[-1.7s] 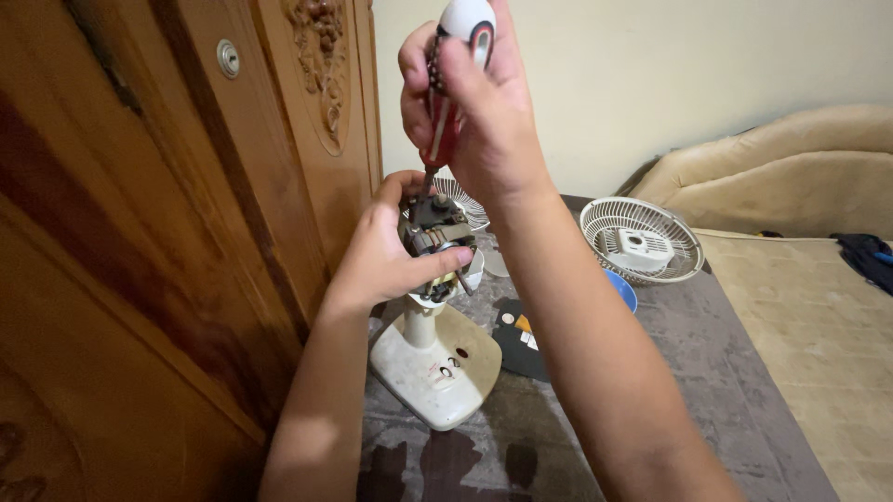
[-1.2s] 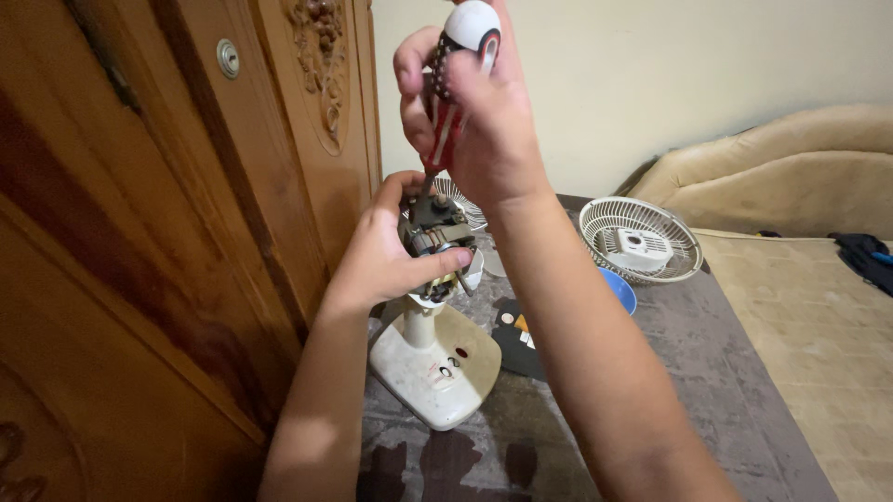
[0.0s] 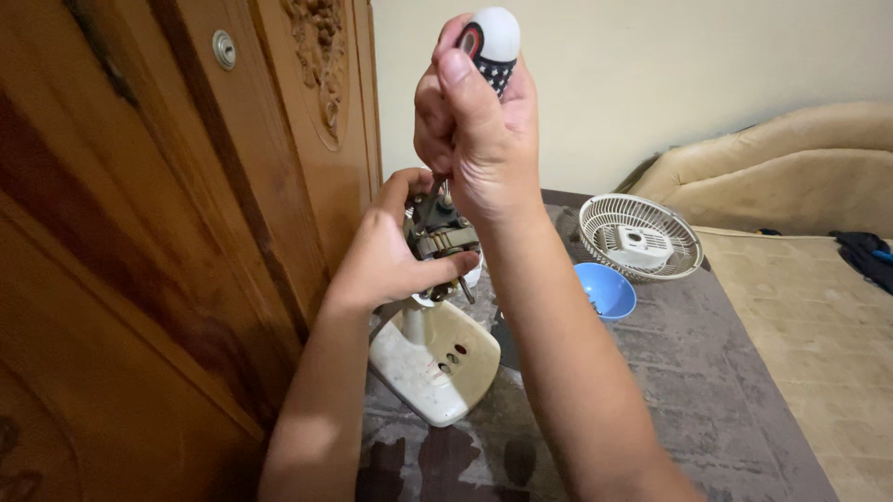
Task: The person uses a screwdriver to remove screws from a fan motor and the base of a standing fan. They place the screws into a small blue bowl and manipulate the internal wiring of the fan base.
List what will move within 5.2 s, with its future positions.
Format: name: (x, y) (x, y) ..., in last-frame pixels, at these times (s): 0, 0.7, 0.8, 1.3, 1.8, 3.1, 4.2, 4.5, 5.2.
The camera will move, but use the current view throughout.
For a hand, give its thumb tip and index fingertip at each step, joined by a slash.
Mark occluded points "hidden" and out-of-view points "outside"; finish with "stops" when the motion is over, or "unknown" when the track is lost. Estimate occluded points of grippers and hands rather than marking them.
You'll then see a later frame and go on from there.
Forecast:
stars-and-stripes screwdriver: (470, 86) (480, 97) (493, 98) (441, 100) (460, 84) (479, 123) (539, 98) (533, 107) (546, 145)
left hand: (473, 260)/(435, 182) (472, 258)/(433, 185) (470, 248)/(424, 181) (480, 255)/(440, 185) (477, 253)/(440, 190) (483, 253)/(438, 191) (482, 253)/(434, 196) (481, 252)/(434, 196) (485, 244)/(437, 194)
right hand: (453, 60)/(450, 55) (443, 45)/(449, 68) (440, 46)/(454, 71) (464, 7)/(431, 37) (471, 60)/(445, 61) (480, 53)/(452, 53) (510, 36)/(510, 69) (501, 45)/(500, 68) (603, 88)/(587, 77)

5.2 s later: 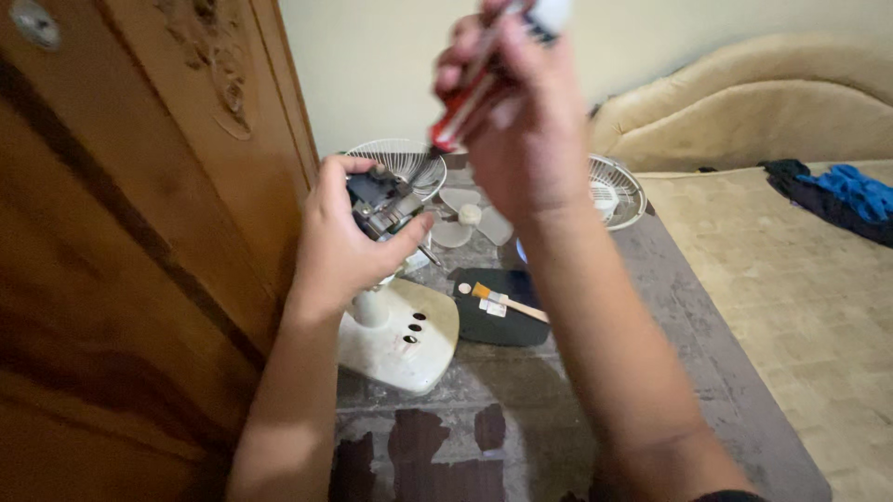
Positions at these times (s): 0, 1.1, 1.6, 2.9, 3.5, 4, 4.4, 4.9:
stars-and-stripes screwdriver: (472, 98) (594, 216) (597, 222) (586, 229) (584, 228) (578, 232) (574, 235) (573, 236)
cream fan stand with motor: (371, 304) (392, 301) (383, 296) stops
left hand: (428, 216)/(370, 168) (434, 220)/(367, 174) (563, 342)/(559, 324) (522, 296)/(512, 288) (519, 287)/(509, 291) (514, 288)/(504, 294) (517, 293)/(505, 294) (515, 296)/(502, 297)
right hand: (523, 24)/(506, 15) (596, 212)/(611, 193) (610, 209)/(620, 198) (629, 197)/(610, 195) (629, 196)/(607, 197) (612, 200)/(598, 203) (605, 203)/(591, 209) (599, 203)/(586, 214)

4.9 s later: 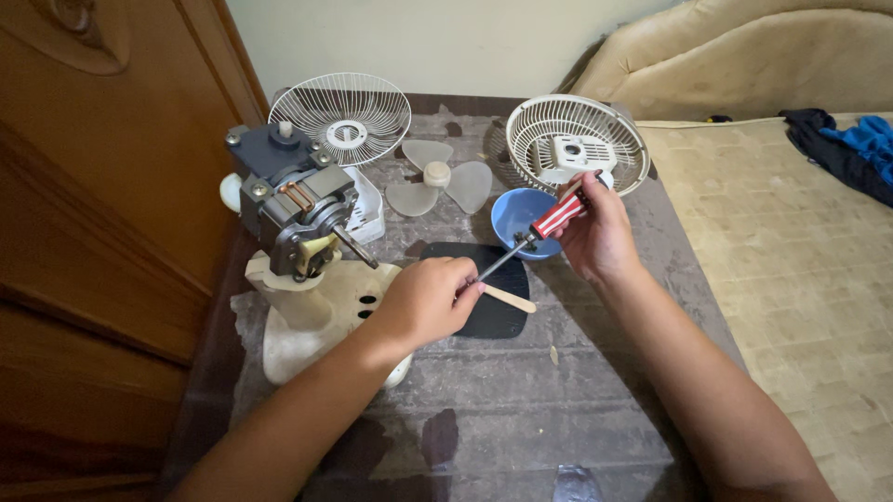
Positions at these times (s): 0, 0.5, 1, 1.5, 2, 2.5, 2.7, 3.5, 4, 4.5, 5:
stars-and-stripes screwdriver: (555, 218) (544, 222) (536, 220) (517, 229) (504, 244) (484, 259) (478, 260) (500, 266) stops
cream fan stand with motor: (300, 296) (300, 296) (300, 296) (300, 296) (300, 296) (300, 296) (300, 296) (300, 296) (307, 294) (305, 300) (285, 307)
left hand: (482, 287)/(467, 287) (465, 278)/(459, 270) (451, 278)/(448, 260) (455, 290)/(444, 274) (460, 297)/(455, 283) (468, 309)/(462, 290) (469, 317)/(462, 289) (399, 352)/(372, 349) (304, 299)/(311, 234) (312, 301)/(321, 288) (261, 255)/(291, 271)
right hand: (593, 174)/(576, 186) (576, 184)/(565, 196) (562, 194)/(565, 195) (535, 221)/(547, 212) (516, 252)/(528, 234) (501, 286)/(489, 260) (500, 290)/(489, 265) (442, 349)/(427, 313) (421, 380)/(392, 334) (425, 387)/(395, 332) (432, 371)/(429, 290)

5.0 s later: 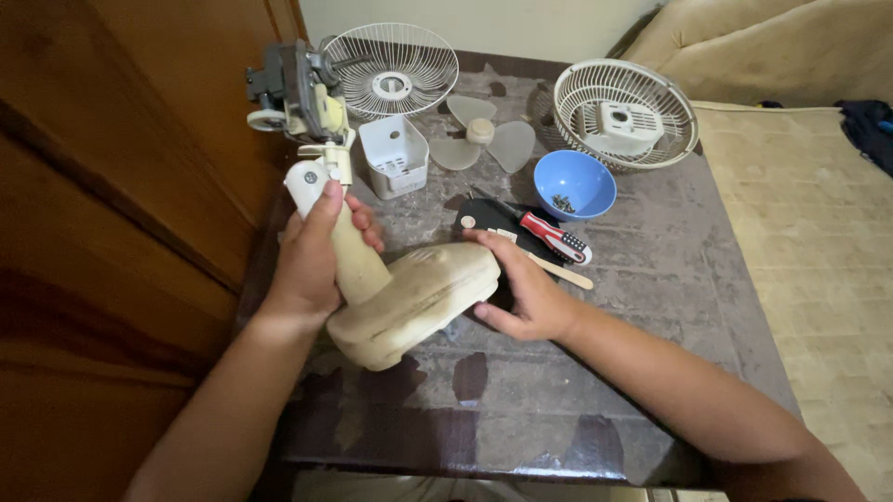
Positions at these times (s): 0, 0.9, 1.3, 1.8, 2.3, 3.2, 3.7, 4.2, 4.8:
cream fan stand with motor: (346, 237) (341, 246) (339, 249) (321, 244) (329, 239) (364, 238) (364, 237) (368, 234) (369, 231)
blue switch block with wires: (451, 329) hidden hidden hidden hidden (498, 282) (489, 261) (471, 254) (463, 245)
left hand: (329, 184)/(353, 205) (346, 248)/(354, 239) (348, 255)/(361, 249) (279, 214)/(319, 222) (292, 192)/(329, 209) (335, 187)/(360, 208) (334, 193)/(362, 218) (341, 199)/(380, 220) (343, 195)/(393, 210)
right hand: (476, 312)/(480, 235) (448, 358)/(427, 307) (475, 339)/(450, 320) (496, 299)/(461, 263) (504, 303)/(464, 264) (514, 301)/(487, 261) (516, 260)/(489, 244) (486, 258)/(471, 247) (477, 242)/(465, 239)

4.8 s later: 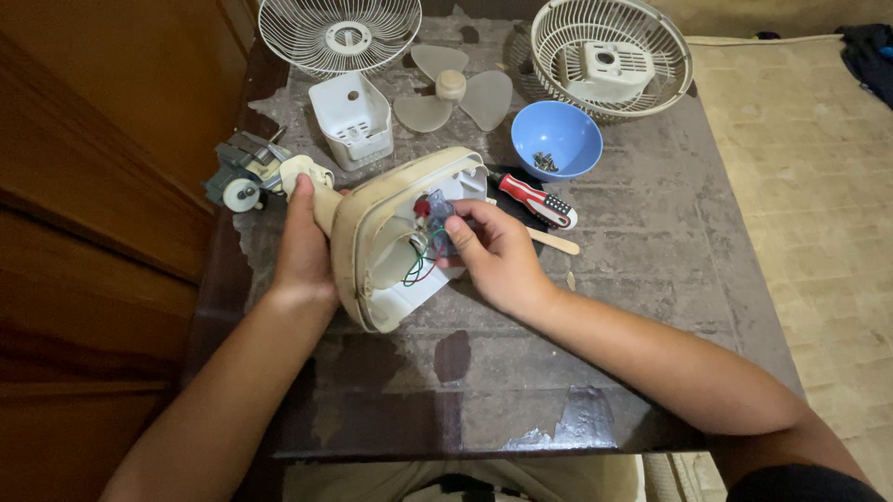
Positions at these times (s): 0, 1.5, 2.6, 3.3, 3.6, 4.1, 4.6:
left hand: (298, 178)/(358, 190) (306, 178)/(378, 187) (306, 178)/(371, 184) (308, 175)/(373, 183) (308, 174)/(376, 181) (307, 173)/(370, 183) (327, 181)/(359, 196)
right hand: (451, 223)/(439, 219) (440, 236)/(445, 204) (445, 265)/(457, 257) (436, 257)/(460, 236) (453, 268)/(460, 237) (448, 278)/(439, 260) (461, 254)/(468, 229)

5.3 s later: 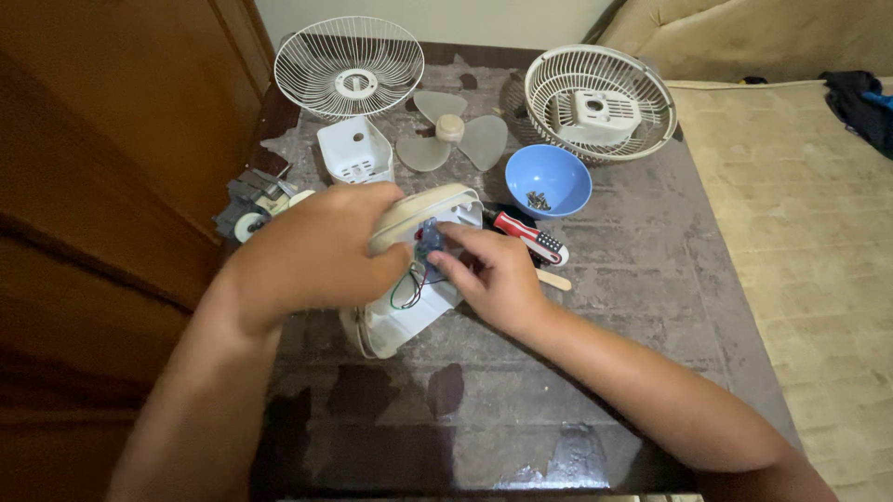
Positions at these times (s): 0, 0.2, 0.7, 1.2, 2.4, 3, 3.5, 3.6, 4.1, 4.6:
cream fan stand with motor: (349, 244) (349, 245) (347, 239) (350, 232) (371, 226) (365, 231) (362, 241) (361, 238) (356, 238) (353, 241)
blue switch block with wires: (431, 243) (429, 252) (432, 250) (429, 245) hidden hidden (416, 275) stops
left hand: (411, 249)/(404, 215) (397, 246)/(393, 219) (394, 240)/(384, 218) (427, 265)/(404, 223) (417, 218)/(409, 211) (429, 248)/(401, 218) (416, 284)/(391, 248) stops
right hand: (434, 261)/(439, 231) (433, 264)/(438, 231) (441, 251)/(440, 230) (438, 244)/(440, 236) (574, 173)/(568, 160) (536, 186)/(535, 185) (538, 164)/(531, 156) (532, 168)/(528, 162) (526, 176)/(523, 170) (509, 226)/(510, 227)

